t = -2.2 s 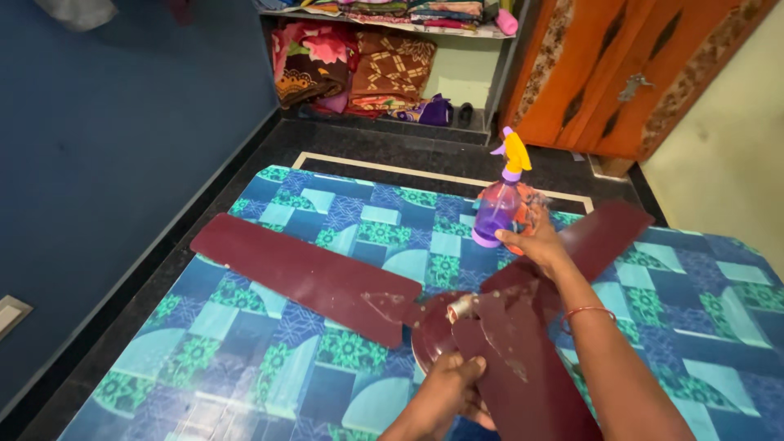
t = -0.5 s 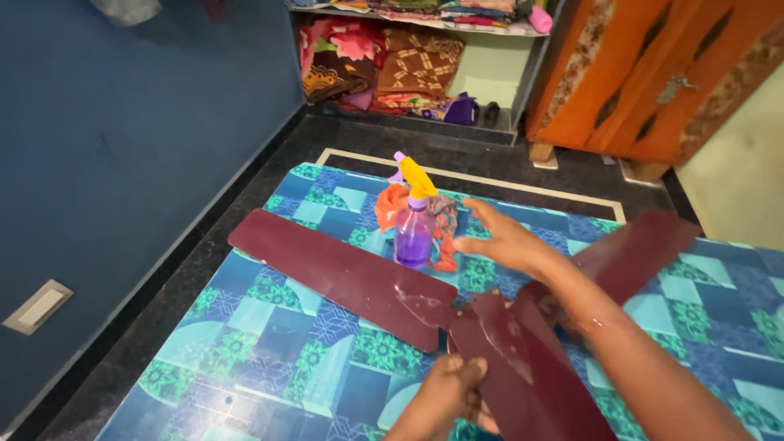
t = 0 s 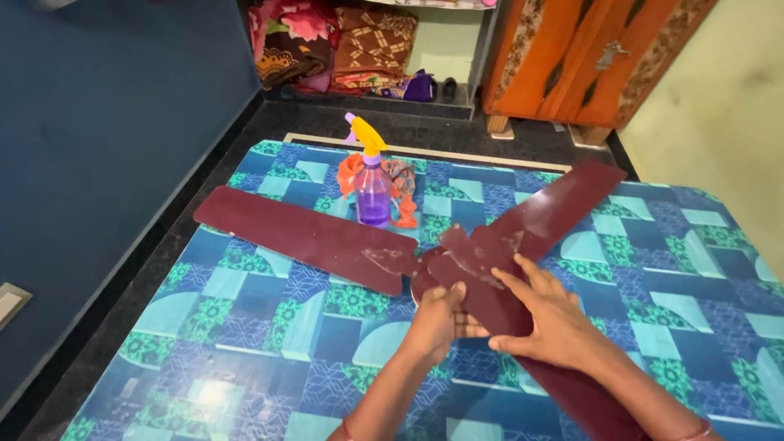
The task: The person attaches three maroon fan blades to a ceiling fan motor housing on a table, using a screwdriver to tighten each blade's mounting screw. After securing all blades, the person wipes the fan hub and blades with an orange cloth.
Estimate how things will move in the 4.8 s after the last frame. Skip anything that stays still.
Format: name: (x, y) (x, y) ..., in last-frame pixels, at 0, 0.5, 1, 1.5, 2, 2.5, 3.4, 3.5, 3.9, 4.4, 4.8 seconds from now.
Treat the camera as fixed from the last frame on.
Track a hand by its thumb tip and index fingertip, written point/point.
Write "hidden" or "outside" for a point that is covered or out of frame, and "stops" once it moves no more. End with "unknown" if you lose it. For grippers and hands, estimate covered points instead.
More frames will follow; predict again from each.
maroon fan blade: (551, 358) (595, 391) (614, 426) (589, 424) (578, 426) (576, 432) (568, 433) (566, 432) (562, 431) (556, 438) (557, 440)
maroon fan motor with two blades: (451, 274) (467, 289) (467, 293) stops
left hand: (461, 282)/(480, 295) (470, 330)/(455, 260) (482, 351)/(444, 283) (477, 344)/(438, 295) (505, 383)/(513, 388) (499, 389)/(512, 389) (497, 382)/(514, 383) (496, 382)/(512, 383) (487, 377)/(502, 380) (487, 378)/(498, 382) (488, 377)/(503, 377)
right hand: (496, 351)/(496, 268) (551, 408)/(535, 314) outside/(557, 361) outside/(552, 366) outside/(538, 370) (533, 333)/(525, 317) (513, 326)/(508, 319) (509, 325)/(505, 319) (506, 326)/(504, 321) (497, 332)/(510, 329) (496, 322)/(511, 328)

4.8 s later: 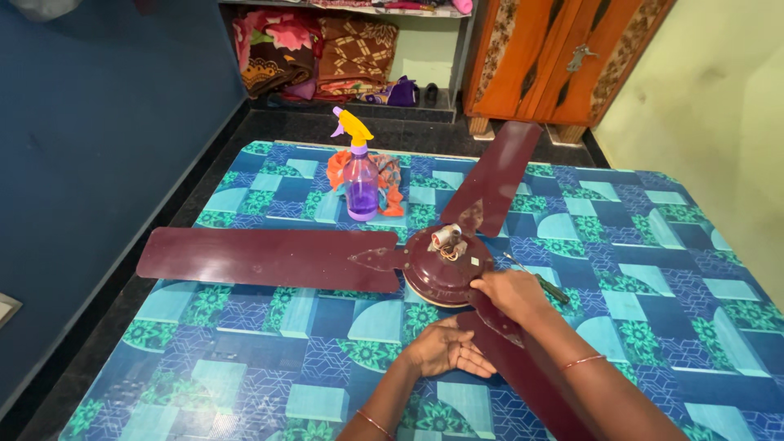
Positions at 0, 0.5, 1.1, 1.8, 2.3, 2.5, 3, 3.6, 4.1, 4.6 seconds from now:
maroon fan blade: (533, 377) (546, 377) (545, 376) (550, 378) (545, 381) stops
dark green-handled screwdriver: (545, 285) (541, 280) (543, 286) (538, 263) (529, 260) (525, 254) (522, 253) (515, 265) (515, 263) (511, 259)
left hand: (471, 330)/(484, 330) (472, 330)/(485, 318) (471, 317)/(492, 322) (465, 319)/(487, 318) (467, 317)/(488, 321) (467, 315)/(490, 321) (469, 314)/(493, 323) (468, 314)/(493, 325) (463, 312)/(488, 317) (465, 313)/(487, 313)
right hand: (477, 283)/(490, 288) (541, 285)/(550, 274) (548, 301)/(552, 282) (524, 251)/(528, 234) (500, 249)/(514, 238) (494, 245)/(517, 241) (508, 246)/(506, 223) (500, 244)/(494, 230) (505, 238)/(505, 229) (516, 241)/(508, 227)

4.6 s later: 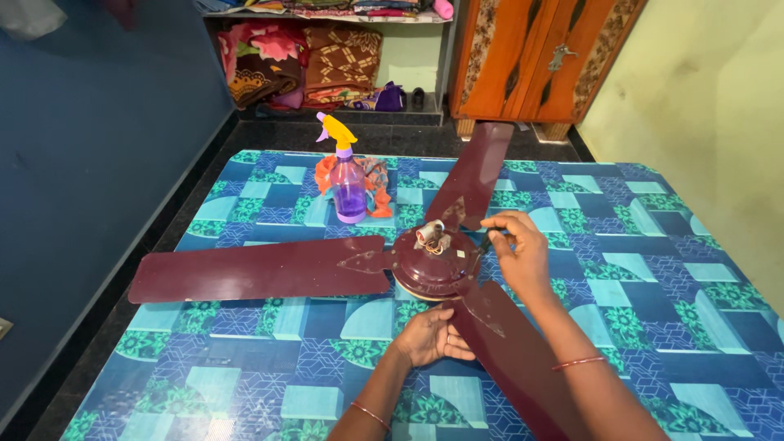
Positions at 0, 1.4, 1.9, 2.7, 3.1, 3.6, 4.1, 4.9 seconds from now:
dark green-handled screwdriver: (484, 247) hidden (547, 305) stops
left hand: (451, 307)/(472, 306) (449, 308)/(472, 306) (449, 310)/(469, 310) (452, 313)/(473, 317) (449, 312)/(473, 326) stops
right hand: (494, 233)/(486, 220) (473, 275)/(473, 273) (468, 273)/(468, 268) (479, 281)/(472, 273) (494, 249)/(487, 242) (477, 261)/(471, 255) (472, 275)/(471, 272) (470, 277)/(469, 276)

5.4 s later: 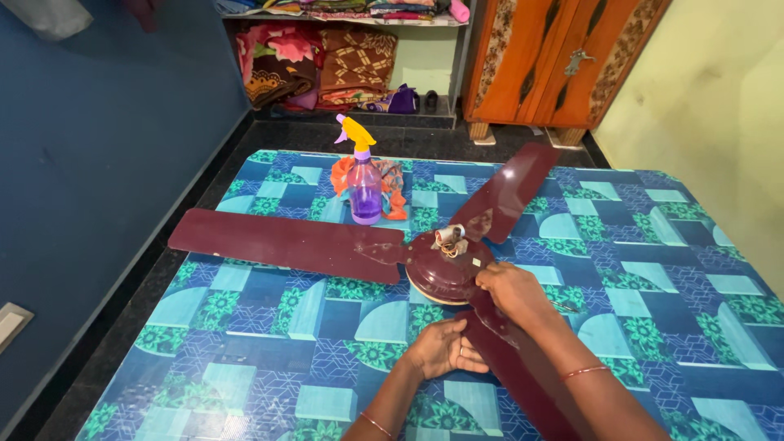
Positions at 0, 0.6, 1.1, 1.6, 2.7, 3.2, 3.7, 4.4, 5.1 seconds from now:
maroon fan blade: (530, 379) (529, 379) (530, 377) (540, 371) stops
left hand: (464, 318)/(487, 328) (463, 316)/(488, 331) (465, 316)/(490, 330) (464, 315)/(489, 331) (459, 310)/(489, 330) (463, 314)/(491, 328) (470, 326)/(478, 305) stops
right hand: (491, 286)/(483, 283) (481, 286)/(484, 285) (484, 285)/(486, 285) (506, 255)/(503, 253) (510, 251)/(500, 240) (510, 254)/(500, 244) (507, 258)/(497, 251) (489, 250)/(493, 236) (501, 254)/(494, 249)

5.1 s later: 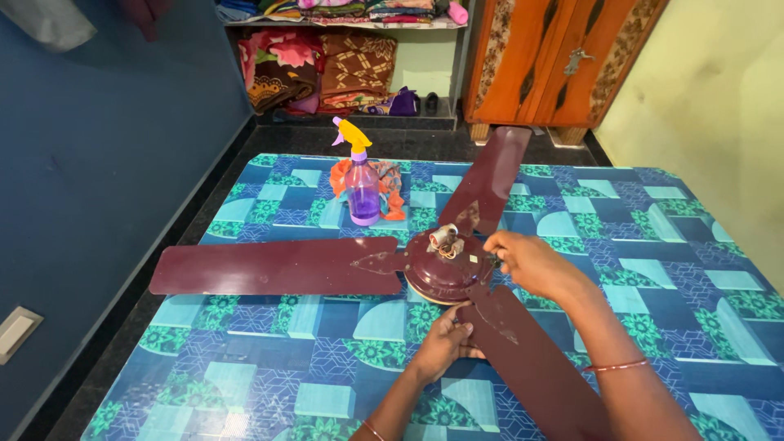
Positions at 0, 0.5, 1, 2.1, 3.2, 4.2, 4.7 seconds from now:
maroon fan blade: (540, 370) (543, 373) (534, 370) (530, 358) (523, 354) (533, 362) (548, 361)
right hand: (497, 252)/(490, 247) (487, 248)/(485, 234) (493, 235)/(490, 231) (507, 234)/(494, 222) (487, 235)/(494, 230) (502, 235)/(493, 230) (506, 239)/(495, 238)

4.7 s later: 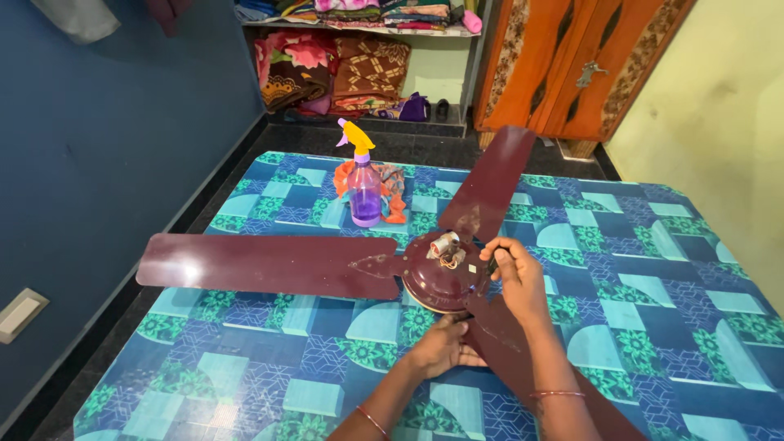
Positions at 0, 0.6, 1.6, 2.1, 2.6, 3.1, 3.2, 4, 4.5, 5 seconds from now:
maroon fan blade: (535, 374) (542, 377) (552, 372) (542, 369) (538, 368) (536, 369) (537, 368) (540, 370) (543, 374) (544, 376)
left hand: (466, 323)/(479, 313) (463, 323)/(448, 306) (471, 328)/(471, 338) (466, 327)/(469, 337) (464, 326)/(466, 336) (463, 324)/(469, 333) (464, 325)/(466, 337) stops
right hand: (499, 250)/(488, 247) (496, 251)/(486, 248) (506, 248)/(496, 246) (494, 247)/(487, 241) (500, 240)/(504, 235) (488, 265)/(477, 248) (490, 267)/(481, 252) (498, 252)/(501, 247) (494, 261)/(489, 257) (484, 256)/(493, 253)

